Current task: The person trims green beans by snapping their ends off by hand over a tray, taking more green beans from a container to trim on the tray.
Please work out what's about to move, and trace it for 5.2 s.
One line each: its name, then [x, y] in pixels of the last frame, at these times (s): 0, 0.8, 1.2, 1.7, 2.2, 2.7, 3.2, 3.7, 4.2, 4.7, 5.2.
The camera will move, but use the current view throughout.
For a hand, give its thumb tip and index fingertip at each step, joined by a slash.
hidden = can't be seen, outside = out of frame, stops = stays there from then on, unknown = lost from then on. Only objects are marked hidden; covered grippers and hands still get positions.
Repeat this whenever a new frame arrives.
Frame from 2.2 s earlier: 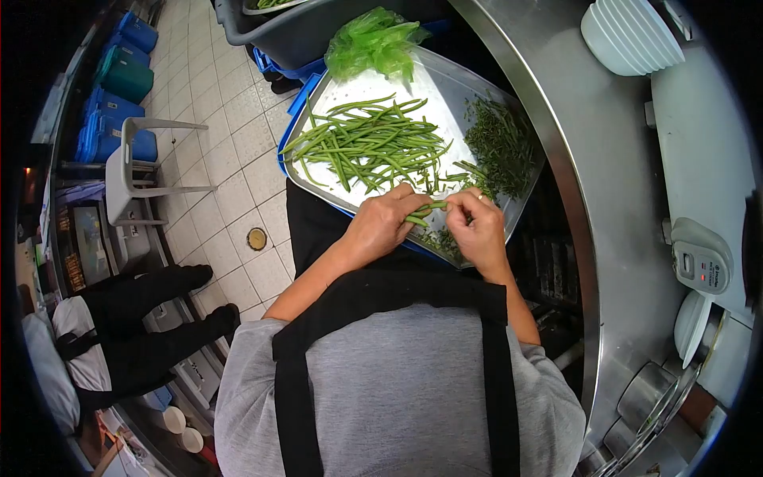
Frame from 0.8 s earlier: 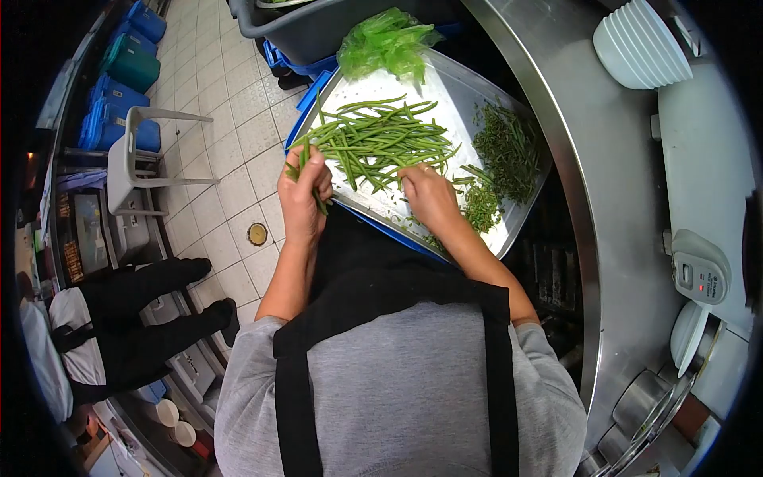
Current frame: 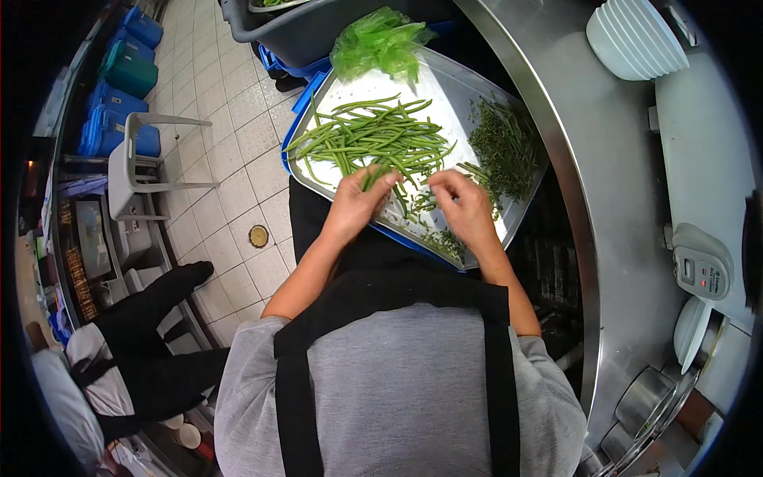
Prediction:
bunch of green beans: [373, 179] [323, 184] [280, 174] [387, 205] [353, 183] [332, 177] [320, 179] [382, 197] [345, 183] [341, 186] [308, 211]
left hand: [395, 178]/[399, 182] [339, 174]/[353, 172] [297, 161]/[298, 164] [390, 212]/[395, 199] [379, 178]/[386, 184] [351, 167]/[362, 171] [340, 178]/[338, 175] [395, 203]/[392, 191] [368, 172]/[375, 175] [362, 177]/[370, 179] [314, 193]/[318, 199]
right hand: [435, 189]/[435, 183] [391, 175]/[392, 185] [385, 182]/[393, 181] [419, 203]/[419, 200] [418, 201]/[413, 198] [397, 207]/[395, 212] [391, 178]/[394, 174] [413, 191]/[413, 185] [404, 201]/[400, 195] [400, 198]/[395, 197] [384, 191]/[378, 186]

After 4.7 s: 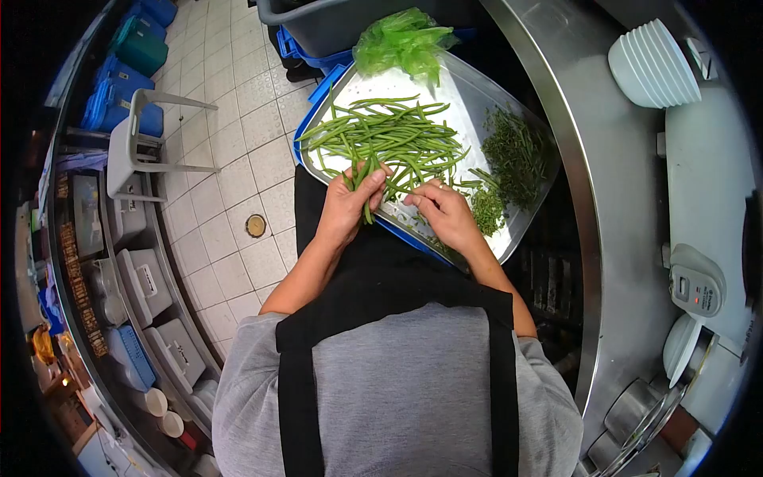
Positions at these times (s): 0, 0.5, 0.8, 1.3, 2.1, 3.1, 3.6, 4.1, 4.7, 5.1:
bunch of green beans: [360, 180] [323, 202] [285, 206] [373, 197] [343, 192] [413, 207] [397, 194] [356, 179] [316, 178] [369, 181]
left hand: [383, 173]/[389, 176] [331, 185]/[334, 191] [290, 179]/[297, 182] [389, 206]/[381, 199] [362, 180]/[373, 179] [418, 214]/[412, 206] [418, 200]/[416, 204] [375, 166]/[380, 172] [323, 159]/[330, 165] [380, 188]/[373, 178]
right hand: [416, 198]/[410, 196] [398, 190]/[392, 184] [351, 180]/[349, 177] [399, 196]/[399, 189] [412, 204]/[402, 217] [440, 205]/[440, 200] [445, 182]/[442, 184] [413, 209]/[408, 201] [412, 160]/[413, 160] [406, 187]/[409, 184]

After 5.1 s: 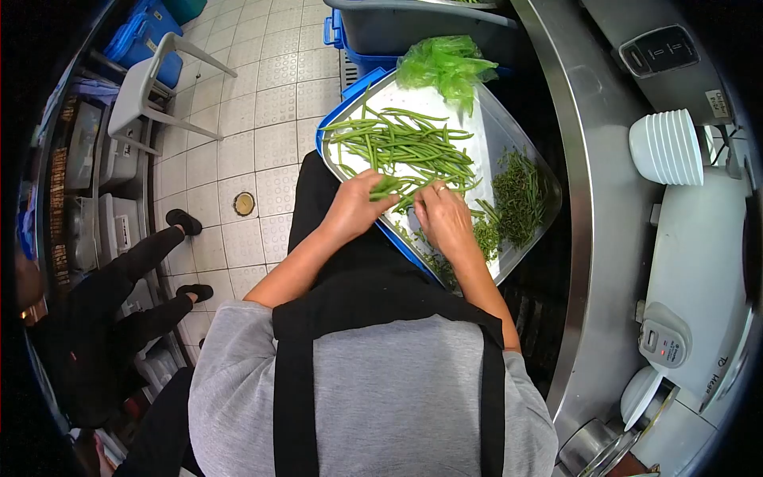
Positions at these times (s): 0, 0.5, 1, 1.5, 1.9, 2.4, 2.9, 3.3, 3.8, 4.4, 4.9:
bunch of green beans: [389, 188] [413, 198] [387, 188] [344, 192] [357, 200] [402, 214] [407, 218] [398, 225] [398, 223] [391, 203] [367, 195]
left hand: [398, 197]/[393, 187] [423, 212]/[415, 211] [412, 190]/[409, 196] [365, 191]/[364, 191] [365, 206]/[367, 188] [388, 226]/[391, 216] [398, 236]/[389, 227] [393, 245]/[388, 232] [421, 233]/[414, 240] [423, 194]/[426, 197] [381, 182]/[387, 191]
right hand: [421, 203]/[424, 201] [452, 195]/[451, 195] [423, 218]/[417, 218] [387, 197]/[393, 197] [396, 215]/[400, 210] [421, 223]/[425, 219] [433, 232]/[434, 226] [429, 246]/[427, 238] [442, 227]/[437, 212] [430, 240]/[420, 245] [463, 230]/[457, 238]

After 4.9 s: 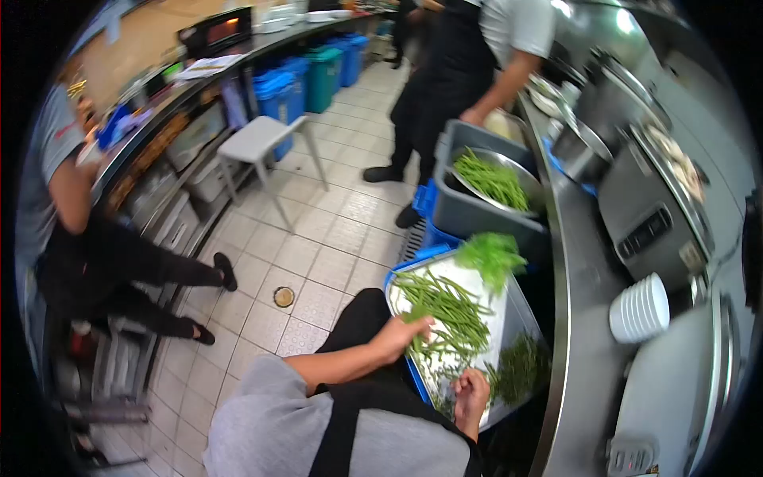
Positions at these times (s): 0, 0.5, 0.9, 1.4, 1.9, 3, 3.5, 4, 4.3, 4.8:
bunch of green beans: [417, 324] [496, 173] hidden hidden hidden hidden hidden hidden hidden hidden
single green bean: hidden hidden hidden hidden hidden [478, 341] [473, 340] [447, 344] [415, 345] hidden
left hand: [431, 319]/[430, 327] [516, 160]/[507, 172] [470, 181]/[482, 190] [465, 218]/[469, 215] [492, 193]/[504, 193] [465, 350]/[474, 339] [457, 331]/[460, 344] [441, 337]/[441, 342] [414, 342]/[411, 351] [419, 356]/[412, 357]
right hand: [471, 372]/[465, 377] [476, 388]/[472, 386] [473, 393]/[468, 396] [475, 395]/[479, 389] [477, 398]/[477, 395] [490, 346]/[491, 338] [488, 346]/[483, 343] [457, 350]/[459, 335] [423, 347]/[418, 334] [421, 356]/[420, 348]

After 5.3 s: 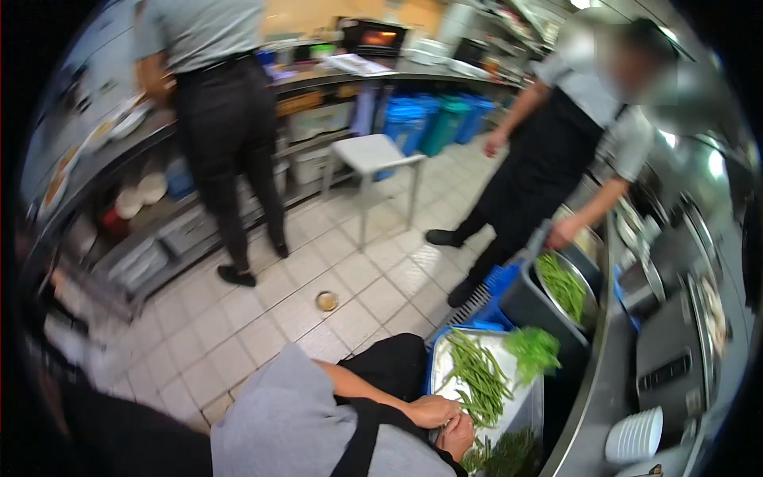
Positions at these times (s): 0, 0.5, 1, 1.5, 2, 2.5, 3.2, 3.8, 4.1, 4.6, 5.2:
pile of green beans: [477, 374] [477, 374] [477, 374] [482, 383] [482, 392] [476, 383] stops
small handful of green beans: hidden hidden hidden hidden hidden hidden [492, 400] [476, 412] [468, 404] [476, 397] [477, 379]
left hand: [457, 415]/[450, 415] [470, 438]/[463, 437] [440, 279]/[437, 250] [280, 199]/[275, 182] [438, 309]/[440, 298] [464, 376]/[473, 355] [486, 401]/[495, 392] [474, 413]/[473, 410] [478, 406]/[472, 411] [484, 392]/[484, 394] [479, 382]/[480, 384]
right hand: [454, 416]/[454, 418] [475, 442]/[469, 446] [497, 448]/[517, 442] [458, 341]/[474, 326] [458, 361]/[467, 352] [496, 390]/[504, 387] [498, 397]/[502, 393] [487, 415]/[488, 414] [497, 428]/[492, 432] [471, 422]/[471, 420] [499, 420]/[498, 420]

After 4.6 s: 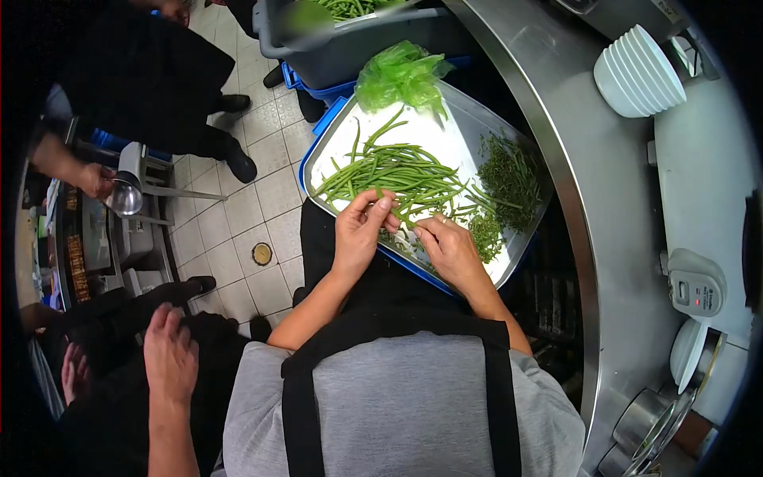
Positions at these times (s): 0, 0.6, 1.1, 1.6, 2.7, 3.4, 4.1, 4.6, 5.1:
small handful of green beans: [389, 209] [361, 199] [414, 233] [371, 206] [326, 206] [385, 217] [342, 216] [328, 213] [377, 223]
left hand: [386, 201]/[392, 196] [365, 200]/[373, 195] [413, 230]/[416, 220] [380, 191]/[390, 198] [337, 200]/[341, 203] [400, 218]/[405, 227] [351, 202]/[363, 210] [347, 206]/[359, 206] [397, 223]/[402, 228]
right hand: [421, 232]/[420, 227] [450, 185]/[450, 184] [436, 226]/[438, 222] [443, 224]/[439, 212] [397, 194]/[400, 189] [415, 210]/[417, 211] [406, 219]/[401, 225] [401, 200]/[400, 198] [427, 208]/[425, 201]

